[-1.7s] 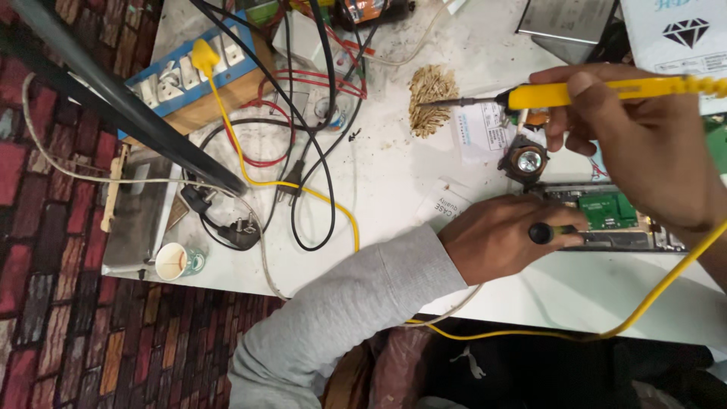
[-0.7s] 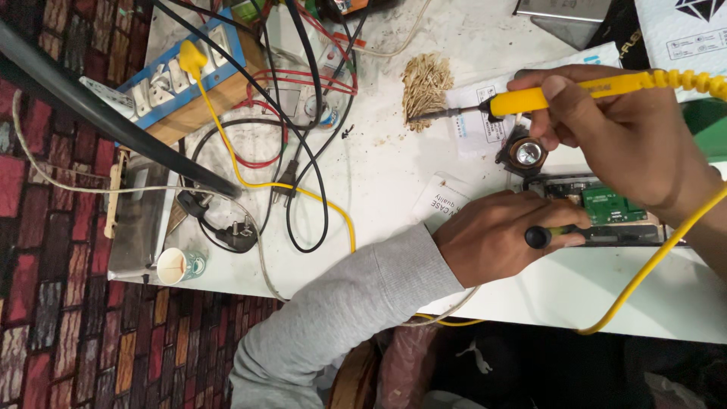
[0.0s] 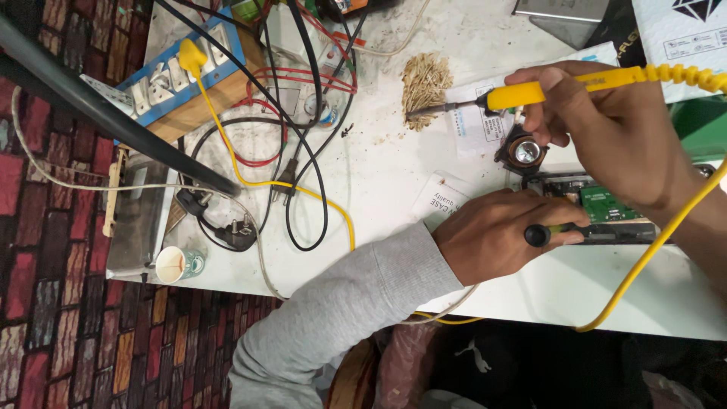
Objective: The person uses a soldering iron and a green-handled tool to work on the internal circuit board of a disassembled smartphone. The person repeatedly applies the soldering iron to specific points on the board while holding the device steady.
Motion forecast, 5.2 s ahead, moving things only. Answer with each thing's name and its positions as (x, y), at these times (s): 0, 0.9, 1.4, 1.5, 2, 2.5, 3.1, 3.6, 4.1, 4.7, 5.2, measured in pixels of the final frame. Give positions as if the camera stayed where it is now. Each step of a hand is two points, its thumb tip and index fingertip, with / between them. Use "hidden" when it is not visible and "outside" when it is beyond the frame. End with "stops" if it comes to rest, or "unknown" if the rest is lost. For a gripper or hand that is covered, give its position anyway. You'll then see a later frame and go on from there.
yellow soldering iron: (516, 95) outside outside outside outside outside outside outside outside stops
right hand: (549, 78)/(513, 86) outside outside outside outside outside outside outside outside outside outside

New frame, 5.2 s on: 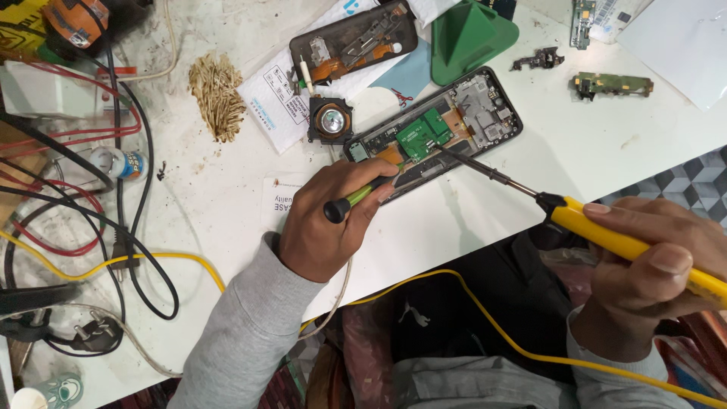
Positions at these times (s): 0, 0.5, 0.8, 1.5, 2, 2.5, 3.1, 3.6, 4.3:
yellow soldering iron: (586, 225) (579, 225) (576, 225) (549, 261) (559, 255) (580, 249) (579, 241) (583, 228) (600, 205)
right hand: (659, 237)/(610, 220) (647, 228)/(600, 214) (643, 238)/(601, 213) (559, 275)/(538, 253) (597, 283)/(563, 244) (620, 275)/(614, 239) (637, 275)/(610, 234) (653, 242)/(610, 217) (685, 210)/(609, 210)

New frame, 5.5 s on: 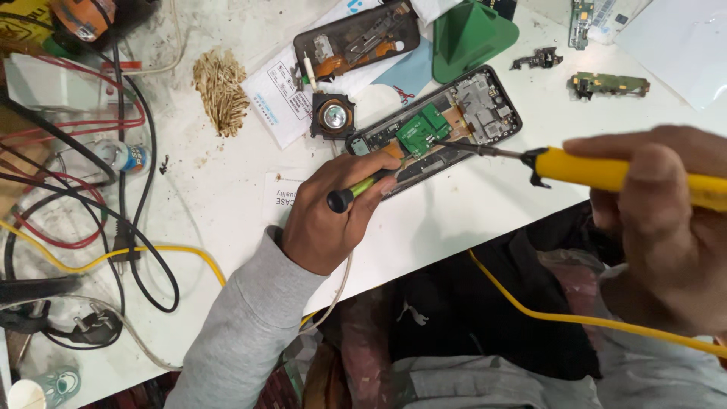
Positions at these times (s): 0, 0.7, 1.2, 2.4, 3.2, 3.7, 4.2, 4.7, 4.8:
yellow soldering iron: (579, 169) (593, 188) (586, 187) (583, 189) (567, 148) (561, 173) (549, 193) (556, 165) (559, 142)
right hand: (649, 150)/(589, 154) (678, 185)/(605, 177) (667, 187)/(599, 179) (658, 194)/(593, 175) (605, 109)/(566, 130) (591, 147)/(563, 149) (557, 180)/(540, 169) (578, 127)/(543, 131) (591, 108)/(554, 120)

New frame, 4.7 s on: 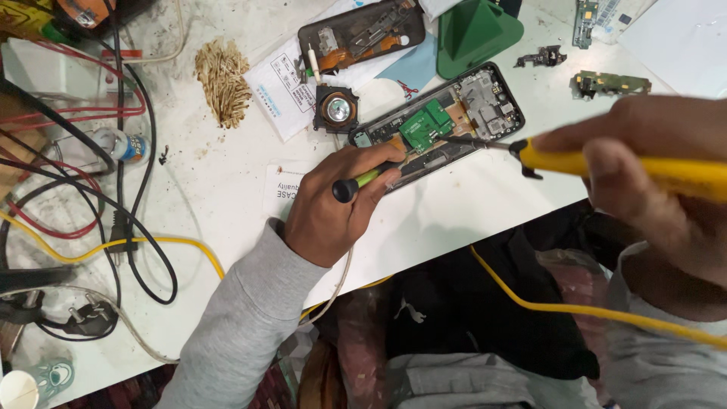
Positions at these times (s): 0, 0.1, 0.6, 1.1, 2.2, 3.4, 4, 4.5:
yellow soldering iron: (563, 160) (567, 136) (556, 171) (599, 168) (579, 226) (592, 225) (583, 222) (590, 221)
right hand: (588, 120)/(551, 125) (602, 102)/(561, 115) (625, 150)/(574, 156) (648, 160)/(596, 149) (599, 253)/(571, 226) (639, 240)/(600, 217) (625, 242)/(590, 213) (632, 239)/(598, 214)

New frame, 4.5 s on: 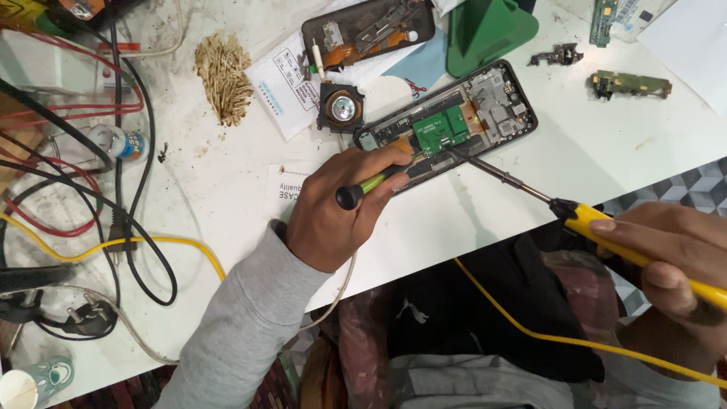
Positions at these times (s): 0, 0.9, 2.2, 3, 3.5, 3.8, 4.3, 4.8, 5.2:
yellow soldering iron: (600, 228) (606, 227) (601, 227) (601, 223) (599, 220) (523, 157) (366, 29) (278, 57) (280, 68)
green-handled screwdriver: (371, 183) (373, 182) (371, 183) (371, 183) (367, 182) (381, 178) (381, 169) stops
right hand: (644, 249)/(608, 221) (656, 252)/(613, 219) (655, 262)/(608, 222) (658, 243)/(606, 217) (644, 228)/(607, 208) unknown

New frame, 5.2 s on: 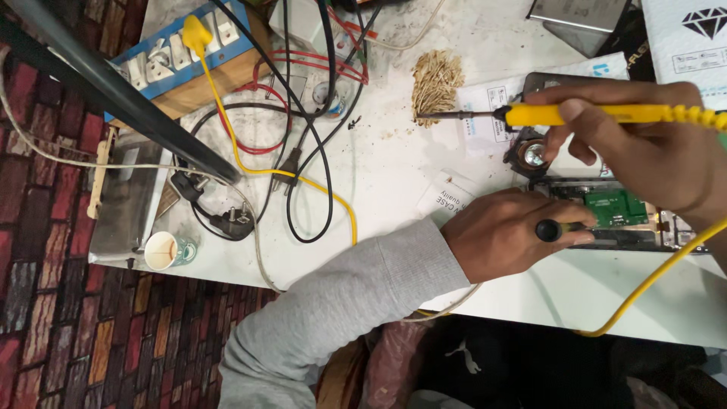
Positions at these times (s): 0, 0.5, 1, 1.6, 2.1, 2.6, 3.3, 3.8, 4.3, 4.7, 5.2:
yellow soldering iron: (538, 115) (541, 112) (550, 96) outside outside outside outside outside outside outside outside
green-handled screwdriver: (565, 228) (567, 231) (570, 232) (565, 234) (568, 240) (560, 239) (560, 245) stops
left hand: (582, 247)/(583, 224) (586, 249)/(588, 226) (590, 249)/(590, 228) (597, 251)/(602, 227) (598, 250)/(615, 230) (585, 247)/(603, 228) (591, 256)/(602, 232) stops
right hand: (564, 101)/(537, 94) (570, 97)/(542, 93) (577, 88)/(547, 86) outside outside outside outside outside outside outside outside

